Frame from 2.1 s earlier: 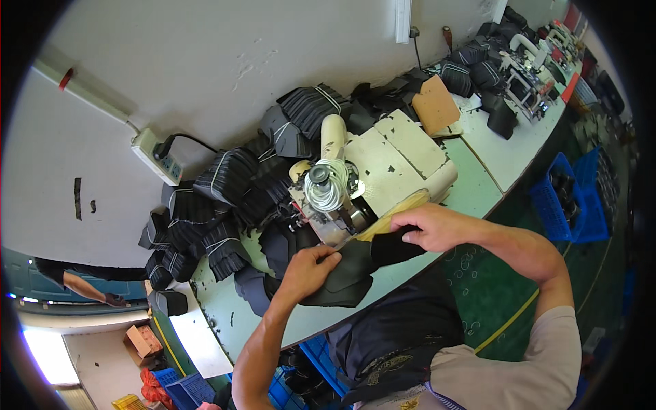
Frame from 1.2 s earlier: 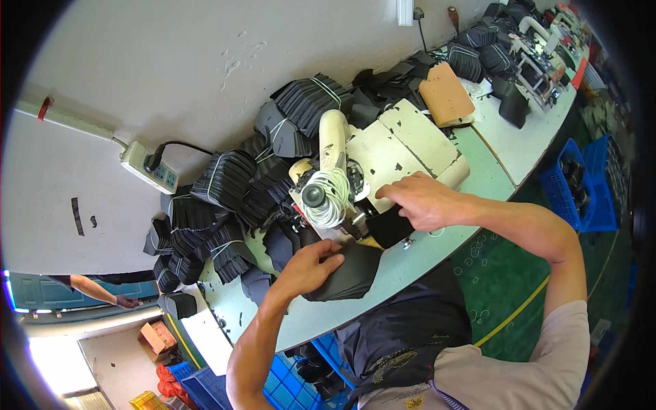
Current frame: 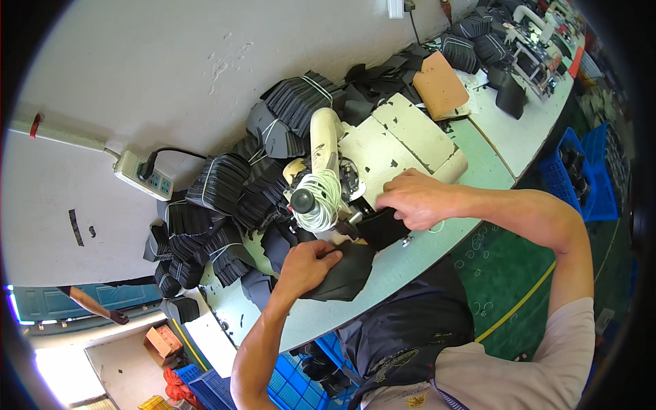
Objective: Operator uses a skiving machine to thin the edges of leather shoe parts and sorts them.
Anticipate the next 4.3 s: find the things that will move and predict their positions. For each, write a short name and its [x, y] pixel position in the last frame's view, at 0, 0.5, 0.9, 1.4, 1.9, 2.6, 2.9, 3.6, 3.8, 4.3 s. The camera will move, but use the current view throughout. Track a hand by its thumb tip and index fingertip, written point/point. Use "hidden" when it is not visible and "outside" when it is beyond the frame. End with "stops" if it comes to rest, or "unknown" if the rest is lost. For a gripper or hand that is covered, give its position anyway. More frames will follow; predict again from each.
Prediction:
stack of black leather pieces: [348, 271] [349, 270] [348, 270] [348, 269] [367, 237] [373, 247] [391, 228] [381, 228] [380, 189] [494, 159]
left hand: [337, 255]/[333, 250] [335, 254]/[330, 252] [338, 253]/[335, 250] [337, 254]/[334, 251] [331, 264]/[327, 253] [337, 245]/[330, 240] [337, 265]/[334, 256] [332, 258]/[329, 264] [298, 299]/[300, 301] [262, 302]/[258, 306]
right hand: [404, 216]/[389, 210] [406, 214]/[385, 211] [397, 218]/[379, 211] [403, 212]/[380, 207] [377, 219]/[368, 217] [403, 218]/[374, 222] [412, 211]/[386, 207] [409, 216]/[382, 206] [416, 189]/[387, 171] [498, 156]/[494, 147]

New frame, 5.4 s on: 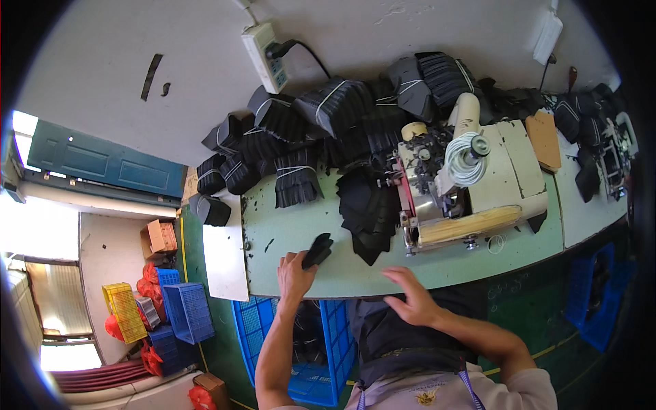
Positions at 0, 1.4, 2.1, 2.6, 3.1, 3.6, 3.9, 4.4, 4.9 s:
stack of dark grey leather pieces: [317, 251] [416, 261] [459, 254] [469, 240] [478, 236] [479, 236] [471, 235] [484, 233] [491, 230]
left hand: [313, 268]/[303, 250] [381, 254]/[387, 214] [412, 225]/[403, 221] [424, 217]/[415, 213] [419, 218]/[412, 213] [421, 215]/[412, 210] [412, 218]/[406, 211] [422, 217]/[415, 211] [422, 216]/[414, 213]
right hand: [389, 298]/[385, 272] [401, 268]/[398, 252] [432, 253]/[426, 243] [447, 250]/[442, 240] [451, 250]/[449, 237] [454, 252]/[451, 238] [450, 252]/[448, 237] [455, 251]/[453, 236] [460, 252]/[457, 234]

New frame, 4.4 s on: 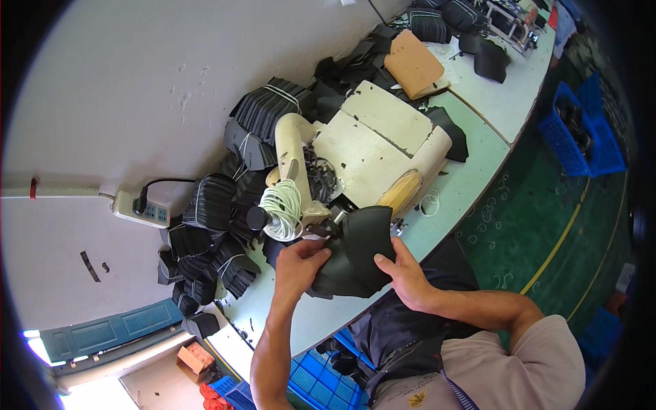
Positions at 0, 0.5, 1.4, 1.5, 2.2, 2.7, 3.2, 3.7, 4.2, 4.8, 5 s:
stack of dark grey leather pieces: [355, 254] [359, 250] [363, 250] [373, 242] [374, 258] [375, 268] [358, 264] [355, 255] [363, 246] [360, 245] [366, 237]
left hand: [330, 245]/[326, 240] [329, 244]/[325, 243] [328, 247]/[325, 240] [333, 240]/[329, 236] [356, 321]/[348, 299] [329, 290]/[321, 280] [334, 255]/[332, 259] [329, 254]/[330, 252] [334, 248]/[332, 246] stops
right hand: [377, 254]/[373, 237] [382, 253]/[375, 234] [387, 256]/[380, 235] [388, 255]/[381, 234] [384, 342]/[371, 328] [364, 291]/[358, 274] [378, 253]/[376, 247] [382, 246]/[380, 237] [391, 240]/[390, 226] [391, 238]/[391, 224] [396, 233]/[395, 221]

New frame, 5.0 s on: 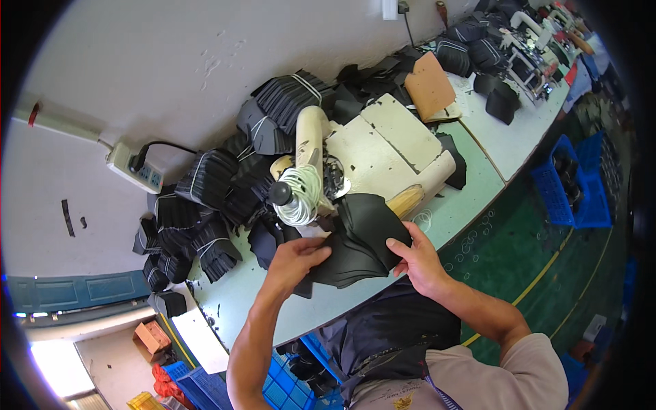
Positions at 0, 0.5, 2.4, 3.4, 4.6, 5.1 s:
stack of dark grey leather pieces: [358, 242] [351, 247] hidden hidden [324, 268] [320, 270]
left hand: [325, 251]/[318, 244] [317, 249]/[314, 250] [345, 314]/[336, 291] [339, 320]/[335, 297] [309, 258]/[304, 257] [312, 252]/[308, 256]
right hand: [388, 242]/[388, 231] [383, 246]/[382, 234] [365, 313]/[364, 277] [366, 358]/[353, 339] [355, 242]/[348, 234] [373, 227]/[366, 215]

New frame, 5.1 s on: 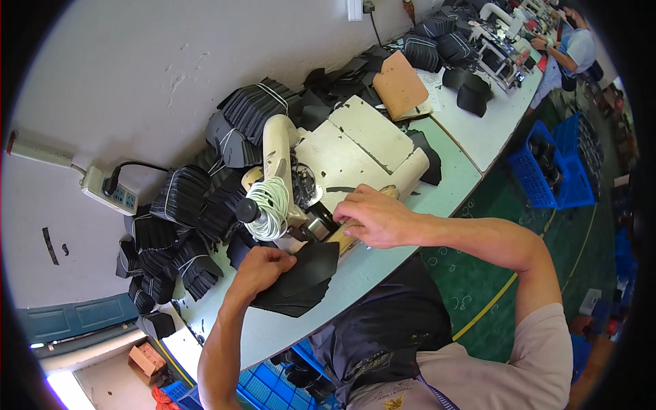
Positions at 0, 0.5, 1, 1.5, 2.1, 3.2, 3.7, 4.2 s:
stack of dark grey leather pieces: [302, 279] [306, 277] [307, 277] [307, 278] [307, 273] [314, 262] [315, 252] [354, 267]
left hand: [292, 261]/[288, 266] [298, 263]/[294, 258] [300, 261]/[296, 255] [297, 261]/[293, 253] [298, 253]/[292, 247] [300, 252]/[295, 246] [292, 255]/[289, 244] [291, 274]/[292, 268]
right hand: [350, 232]/[343, 220] [357, 221]/[343, 211] [354, 221]/[341, 215] [361, 220]/[344, 213] [366, 220]/[348, 217] [351, 223]/[329, 219] [339, 229]/[326, 227] [329, 274]/[305, 271]

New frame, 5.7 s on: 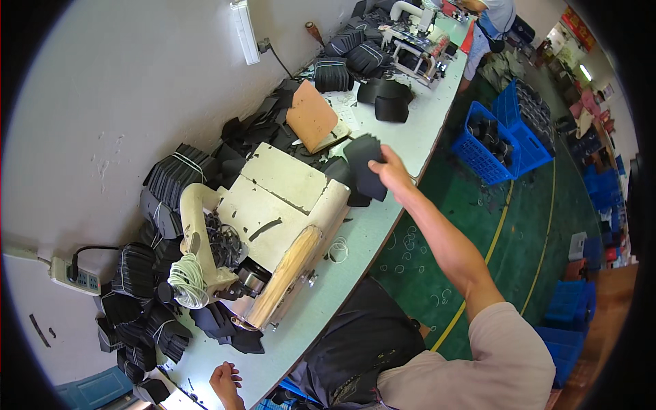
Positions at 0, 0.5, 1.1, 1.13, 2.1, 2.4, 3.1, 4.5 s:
stack of dark grey leather pieces: [366, 166] [357, 194] stops
pile of black leather pieces: [219, 324] [219, 324] [204, 322] [205, 320] [206, 329] [203, 326] [234, 382] outside
left hand: [225, 365]/[231, 366] [222, 350]/[226, 349] [216, 312]/[206, 322] [217, 311]/[206, 320] [233, 323]/[209, 330] [235, 320]/[211, 322] [271, 360]/[244, 353] [232, 382]/[196, 368]
right hand: [369, 163]/[369, 151] [374, 177]/[374, 166] [243, 333]/[236, 306] [244, 332]/[238, 305] [244, 324]/[241, 308] [244, 328]/[238, 312] [248, 342]/[247, 338] [249, 356]/[240, 345]

